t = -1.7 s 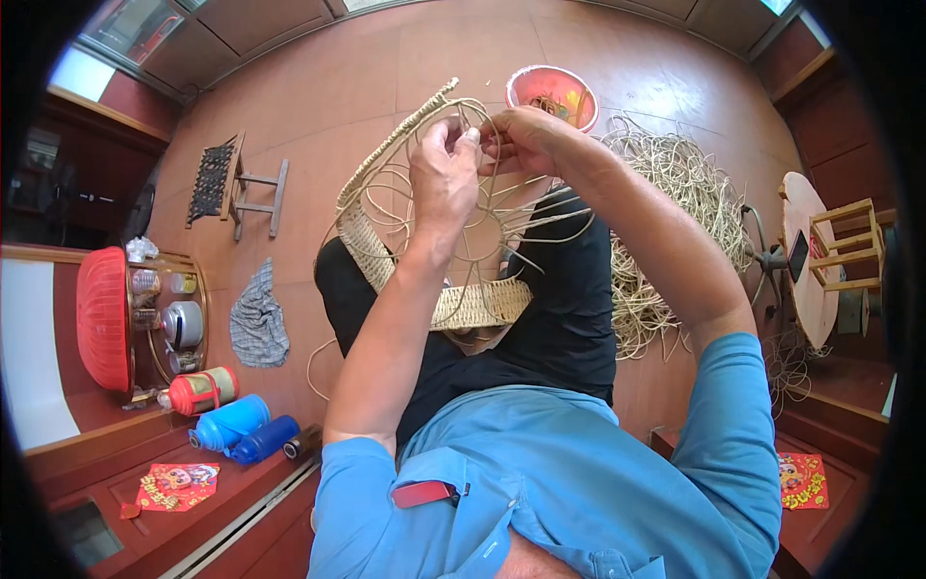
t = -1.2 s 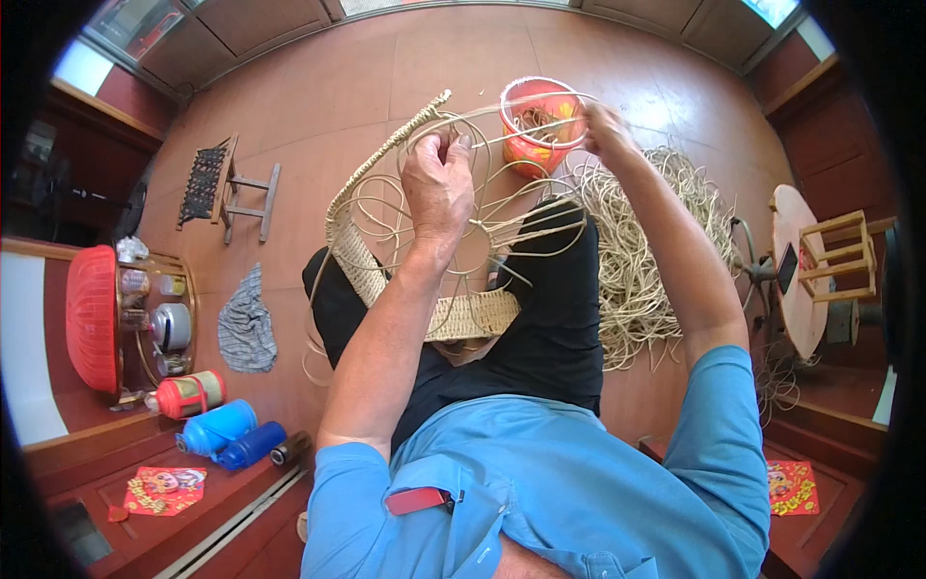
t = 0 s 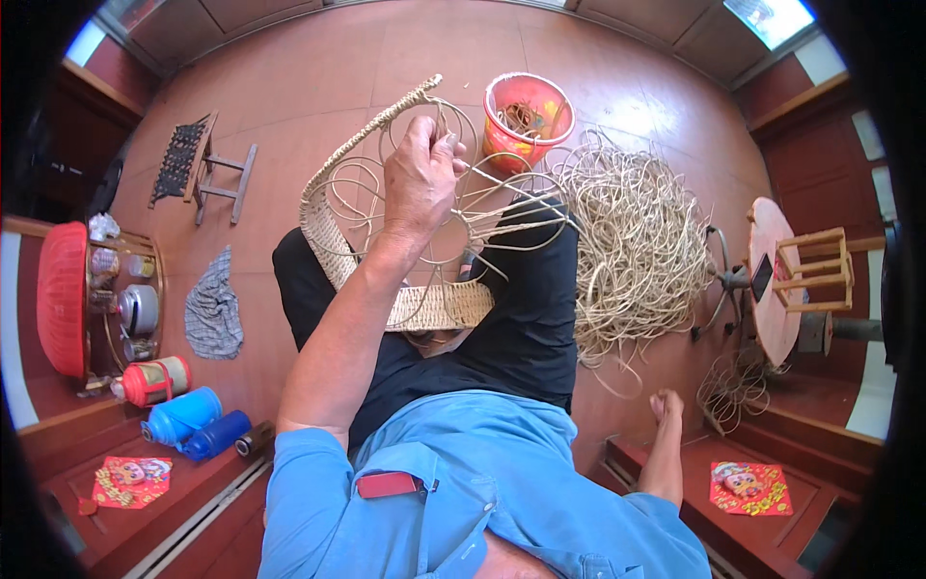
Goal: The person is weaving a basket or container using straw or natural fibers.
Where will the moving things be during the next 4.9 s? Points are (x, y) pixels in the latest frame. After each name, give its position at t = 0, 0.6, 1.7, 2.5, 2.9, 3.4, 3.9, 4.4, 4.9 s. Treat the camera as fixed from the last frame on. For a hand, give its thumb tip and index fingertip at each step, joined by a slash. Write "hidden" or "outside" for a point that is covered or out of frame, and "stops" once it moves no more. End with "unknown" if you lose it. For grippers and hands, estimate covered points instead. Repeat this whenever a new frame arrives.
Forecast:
partly woven straw basket on wire frame: (405, 226) (411, 220) (408, 223) (407, 221) (410, 216) (413, 218) (413, 228) (457, 197) (452, 175)
long straw cord: (528, 195) (488, 198) (476, 211) (460, 216) (454, 237) (451, 277) (480, 245) (332, 289) (279, 452)
left hand: (452, 132)/(450, 146) (433, 166)/(418, 177) (447, 184)/(443, 189) (445, 212)/(440, 204) (447, 222)/(433, 222) (458, 244)/(450, 247) (490, 285)/(489, 282) (237, 404)/(267, 409) (207, 540)/(220, 545)
right hand: (662, 389)/(663, 390) (476, 283)/(469, 263) (445, 278)/(447, 232) (436, 256)/(442, 247) (448, 266)/(464, 277) (452, 323)/(461, 330) (472, 210)/(456, 190) (496, 164)/(480, 155) (496, 145)/(489, 133)

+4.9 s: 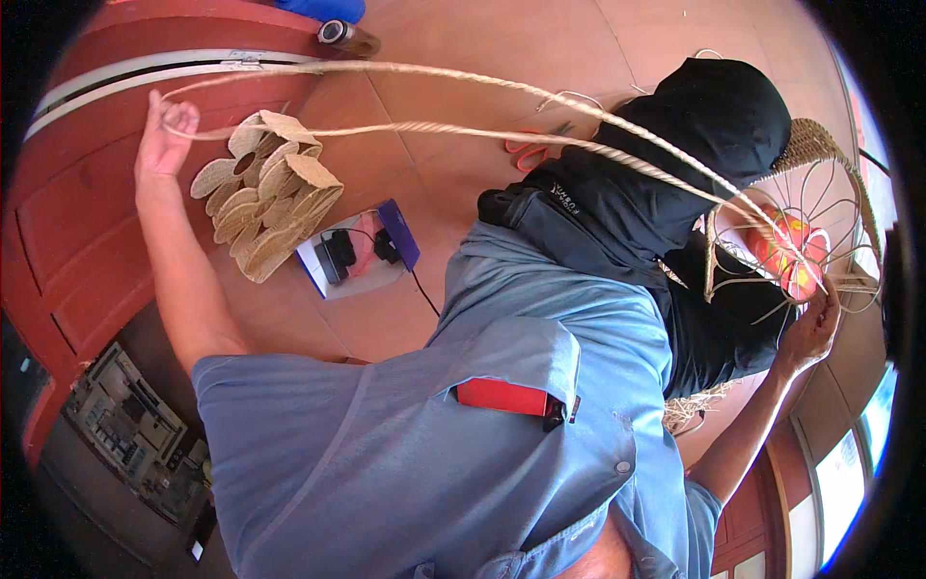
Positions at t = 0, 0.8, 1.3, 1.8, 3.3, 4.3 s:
long straw cord: (477, 104) (638, 126) (636, 106) (643, 109) stops
left hand: (155, 94)/(162, 110) (368, 239)/(367, 247) (384, 259)/(386, 262) (407, 251)/(404, 249) (391, 245)/(376, 225) (398, 249)/(370, 238)
right hand: (823, 289)/(826, 277) (824, 291)/(824, 297) (831, 286)/(832, 290) stops

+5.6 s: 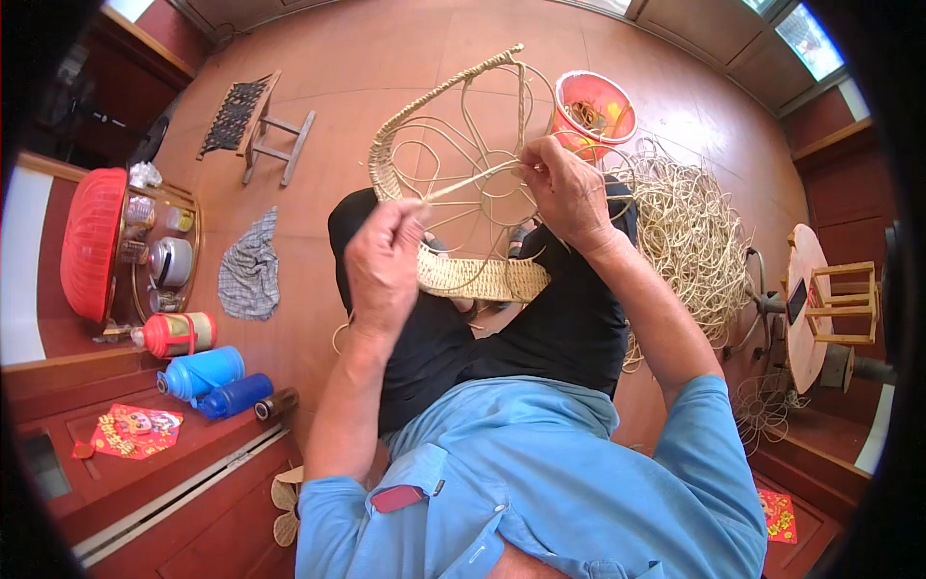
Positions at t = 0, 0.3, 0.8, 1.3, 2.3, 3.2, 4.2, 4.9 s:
long straw cord: (441, 191) (455, 106) (420, 109) (417, 114) (381, 274) (445, 265) (399, 229) (505, 226)
left hand: (426, 209)/(422, 210) (425, 86)/(415, 92) (476, 175)/(467, 132) (521, 223)/(486, 162) (286, 361)/(263, 330) (412, 306)/(415, 295) (504, 225)/(481, 160) (498, 256)/(496, 226)
right hand: (519, 169)/(532, 156) (519, 168)/(527, 156) (526, 178)/(518, 166) (542, 183)/(527, 166) (510, 179)/(525, 164) (511, 163)/(524, 153) (522, 173)/(520, 165) (524, 186)/(525, 169)

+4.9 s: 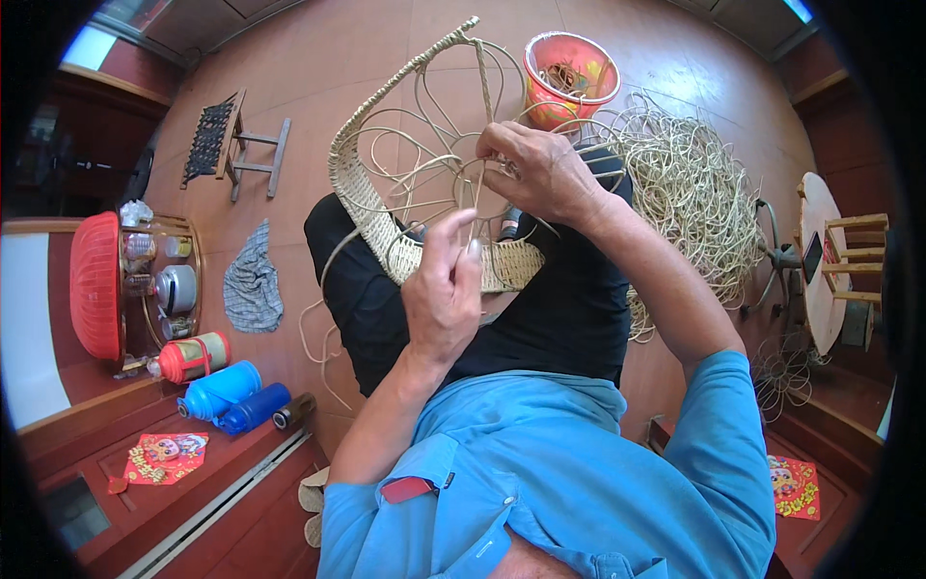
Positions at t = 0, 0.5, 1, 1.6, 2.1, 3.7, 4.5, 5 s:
long straw cord: (475, 217) (329, 296) (359, 250) (323, 233) (369, 220) (468, 208) (317, 297) (364, 231)
left hand: (470, 251)/(464, 219) (229, 427)/(208, 417) (294, 318)/(279, 297) (239, 311)/(234, 292) (393, 267)/(391, 244) (470, 238)/(459, 261) (208, 457)/(213, 465) (426, 314)/(409, 272)
right hand: (490, 170)/(488, 152) (467, 163)/(478, 145) (464, 148)/(484, 131) (466, 149)/(473, 141) (475, 158)/(475, 149) (490, 168)/(488, 150) (466, 161)/(477, 149) (476, 150)/(475, 141)

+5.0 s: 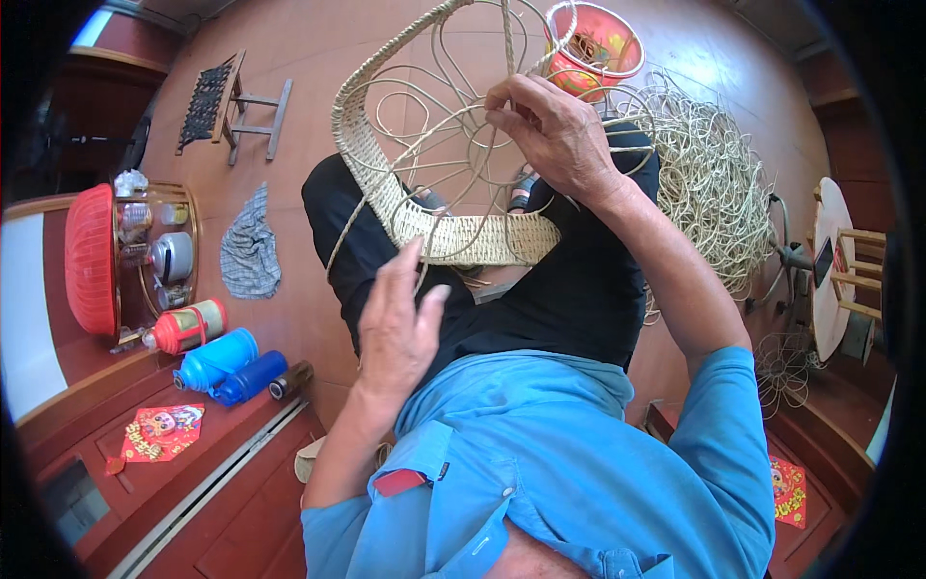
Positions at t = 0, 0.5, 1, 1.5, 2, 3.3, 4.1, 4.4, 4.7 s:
long straw cord: (369, 195) (318, 225) (379, 189) (403, 186) (474, 195) (385, 177) (403, 293) (362, 192) (403, 162)
left hand: (433, 286)/(417, 240) (227, 304)/(226, 299) (401, 252)/(401, 223) (503, 168)/(491, 157) (469, 244)/(461, 262) (416, 259)/(406, 226) (357, 321)/(354, 321) (289, 258)/(271, 231) (450, 139)/(443, 117)
right hand: (496, 112)/(496, 103) (491, 127)/(492, 115) (495, 119)/(489, 110) (516, 128)/(493, 97) (501, 133)/(498, 110) (489, 126)/(499, 122) stops

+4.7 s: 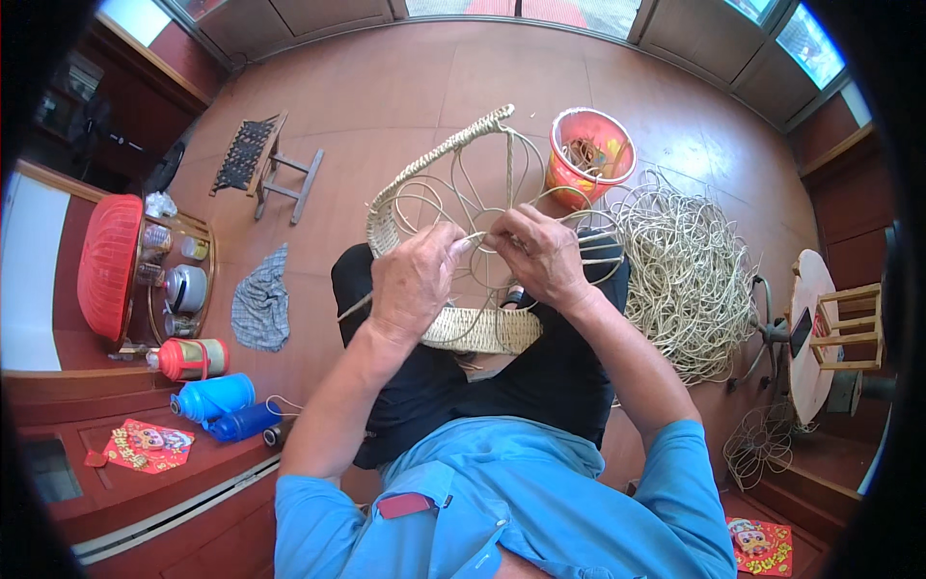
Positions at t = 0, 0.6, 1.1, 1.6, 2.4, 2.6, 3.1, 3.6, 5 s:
partly woven straw basket on wire frame: (466, 243) (475, 241) (478, 252) (475, 250) (473, 260) (470, 262) (470, 266) (466, 273) (476, 234)
long straw cord: (420, 261) (458, 185) (491, 174) (491, 176) (487, 183) (484, 185) (484, 190) (486, 220) (489, 248)
left hand: (459, 247)/(455, 227) (489, 132)/(476, 123) (491, 120)/(480, 120) (486, 116)/(481, 116) (480, 128)/(474, 129) (478, 132)/(471, 132) (479, 134)/(471, 132) (478, 174)/(470, 165) (480, 191)/(481, 183)
right hand: (490, 240)/(502, 233) (491, 248)/(509, 229) (529, 218)/(538, 211) (524, 127)/(519, 129) (500, 145)/(502, 136) (508, 150)/(507, 148) (508, 151)/(508, 149) (491, 188)/(502, 155) (524, 236)/(534, 209)

